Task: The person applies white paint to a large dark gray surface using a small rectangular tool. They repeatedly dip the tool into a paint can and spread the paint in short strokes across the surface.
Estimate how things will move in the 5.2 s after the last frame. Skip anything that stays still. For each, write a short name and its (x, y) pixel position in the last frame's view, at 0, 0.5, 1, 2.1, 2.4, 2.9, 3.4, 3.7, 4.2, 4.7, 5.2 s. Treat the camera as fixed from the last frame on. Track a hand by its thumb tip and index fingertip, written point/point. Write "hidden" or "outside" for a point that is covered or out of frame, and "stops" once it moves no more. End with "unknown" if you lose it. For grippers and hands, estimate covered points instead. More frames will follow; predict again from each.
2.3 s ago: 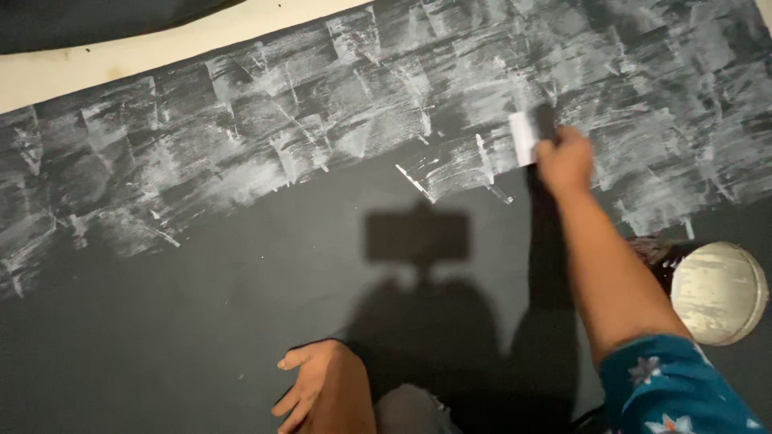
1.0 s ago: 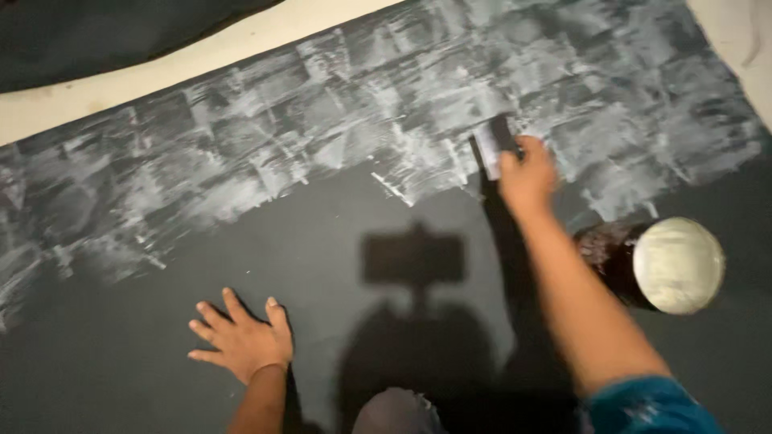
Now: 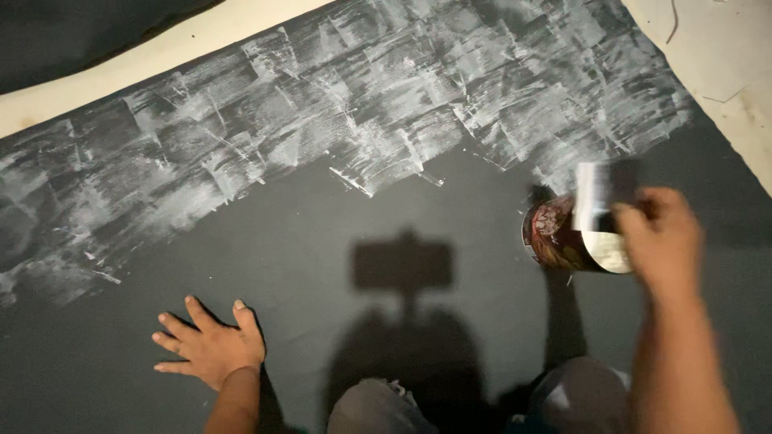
small black rectangular paint spreader: (606, 195) (397, 208) (494, 148) (623, 214) (554, 204) (430, 188) (329, 161) (230, 219) (292, 245) (343, 215) (436, 215)
right hand: (616, 210)/(633, 197) (421, 213)/(424, 210) (505, 149)/(515, 139) (632, 228)/(652, 213) (598, 233)/(613, 222) (446, 196)/(462, 176) (328, 165)/(337, 154) (248, 224)/(245, 206) (299, 268)/(303, 265) (362, 226)/(364, 232) (444, 220)/(457, 223)

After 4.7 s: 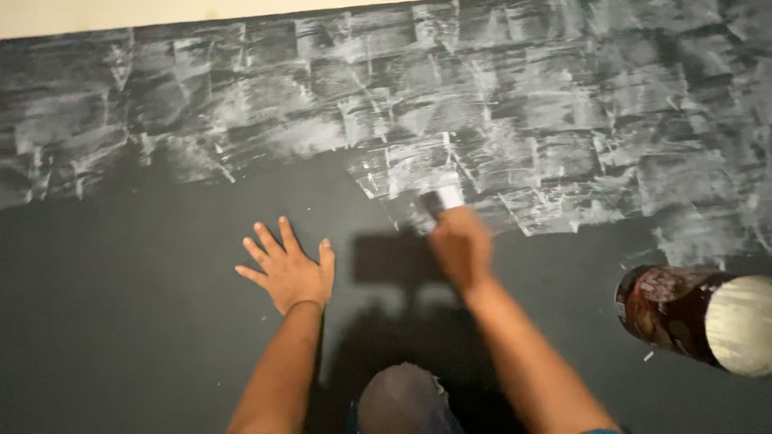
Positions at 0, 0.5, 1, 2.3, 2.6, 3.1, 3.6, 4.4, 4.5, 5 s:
small black rectangular paint spreader: (442, 203) (534, 238) (517, 288) (515, 281) (576, 287) (732, 355) (696, 309) (672, 248) (664, 249) (602, 225)
right hand: (455, 220)/(454, 227) (539, 245)/(550, 254) (723, 376)/(693, 354) (503, 295)/(531, 288) (575, 304)/(582, 323) (711, 369)/(731, 365) (714, 324)/(733, 319) (680, 252)/(696, 251) (676, 254)/(690, 253) (609, 243)/(619, 236)

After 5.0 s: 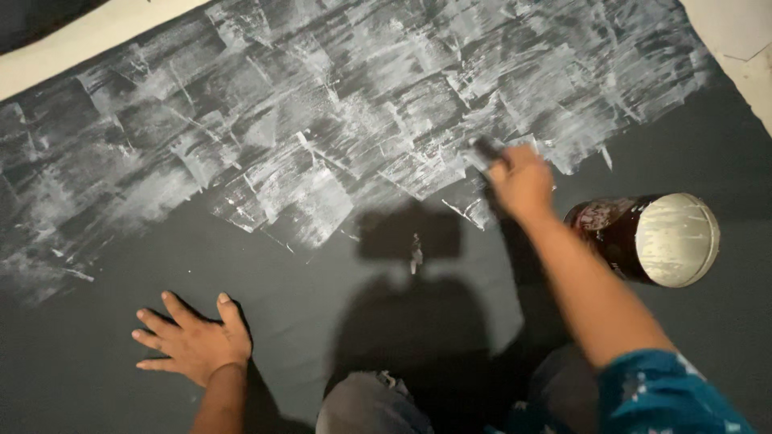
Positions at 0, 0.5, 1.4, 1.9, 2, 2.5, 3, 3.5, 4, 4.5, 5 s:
small black rectangular paint spreader: (486, 154) (454, 220) (721, 220) (440, 223) (475, 201) (465, 190) (490, 172) (611, 172) (532, 218) (459, 260) (379, 254)
left hand: (223, 298)/(161, 297) (224, 298)/(159, 295) (226, 293)/(162, 291) (228, 292)/(167, 293) (228, 293)/(167, 293) (230, 293)/(168, 292) (229, 294)/(167, 292) (224, 292)/(162, 292) (216, 358)/(119, 349) (228, 388)/(139, 376) (225, 380)/(123, 373)
right hand: (498, 169)/(504, 158) (468, 239)/(472, 223) (715, 227)/(748, 224) (457, 218)/(464, 206) (479, 202)/(487, 193) (477, 192)/(483, 181) (495, 179)/(502, 169) (623, 191)/(640, 180) (619, 227)/(629, 217) (478, 234)/(491, 215) (392, 225)/(401, 213)

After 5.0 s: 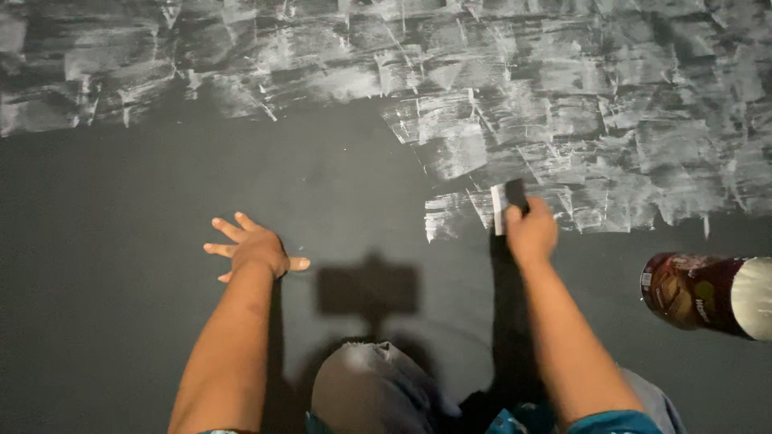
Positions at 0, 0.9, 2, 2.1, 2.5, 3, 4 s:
small black rectangular paint spreader: (509, 205) (583, 258) (573, 260) stops
dark brown can of white paint: (712, 295) (712, 295) (656, 203) (629, 184) (514, 135) stops
left hand: (312, 262)/(238, 216) (304, 270)/(240, 230) (310, 261)/(235, 214) (309, 262)/(235, 214) (309, 261)/(234, 214) (312, 262)/(234, 214) (255, 222)/(165, 232)
right hand: (506, 201)/(514, 197) (594, 255)/(601, 259) (691, 239)/(680, 237) (666, 218)/(655, 216) (549, 160)/(543, 160) (422, 219)/(428, 205) (379, 257)/(393, 184)

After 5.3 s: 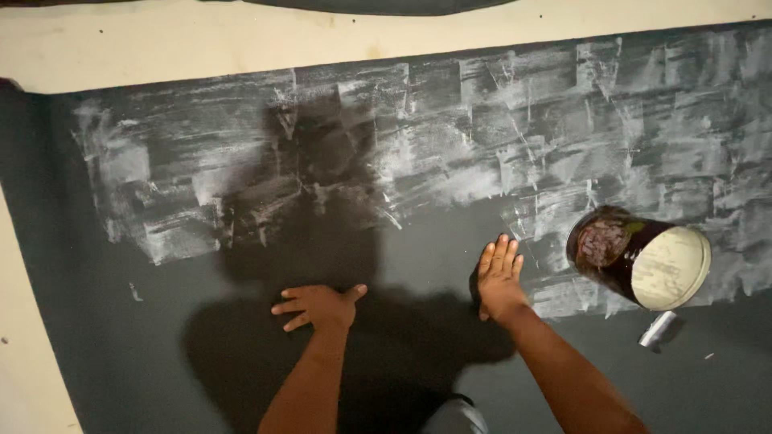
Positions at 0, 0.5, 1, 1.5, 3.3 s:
small black rectangular paint spreader: (661, 330) (661, 330) (661, 330) (661, 330) (680, 343)
left hand: (367, 286)/(291, 294) (356, 297)/(299, 284) (369, 374)/(328, 369) (379, 360)/(337, 365) (358, 372)/(329, 379)
right hand: (484, 314)/(493, 242) (478, 304)/(488, 230) (609, 349)/(632, 343) (661, 331)/(672, 335) (681, 346)/(689, 352)

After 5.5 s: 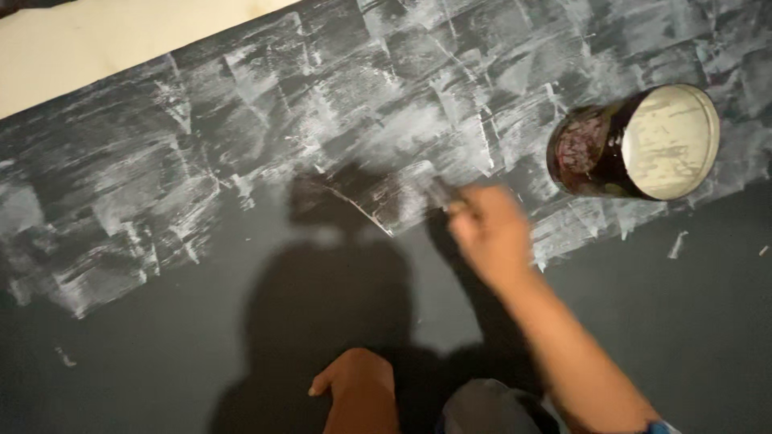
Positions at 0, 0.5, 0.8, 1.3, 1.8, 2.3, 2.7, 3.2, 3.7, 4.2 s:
small black rectangular paint spreader: (444, 195) (572, 180) (673, 168) (440, 228) (554, 198) (513, 189) (462, 216) (558, 174) (596, 119) (497, 239)
left hand: (380, 422)/(343, 429) (306, 388)/(330, 405) (306, 393)/(328, 402) (306, 403)/(328, 405) (306, 402)/(329, 416) (305, 404)/(323, 399) (309, 382)/(323, 414) (298, 396)/outside (371, 363)/(301, 327) (366, 392)/(304, 325)
right hand: (464, 215)/(466, 200) (617, 130)/(631, 128) (656, 186)/(667, 179) (455, 242)/(465, 233) (543, 205)/(555, 192) (511, 197)/(519, 191) (473, 227)/(476, 225) (574, 194)/(588, 183) (596, 133)/(609, 116) (518, 240)/(520, 228)

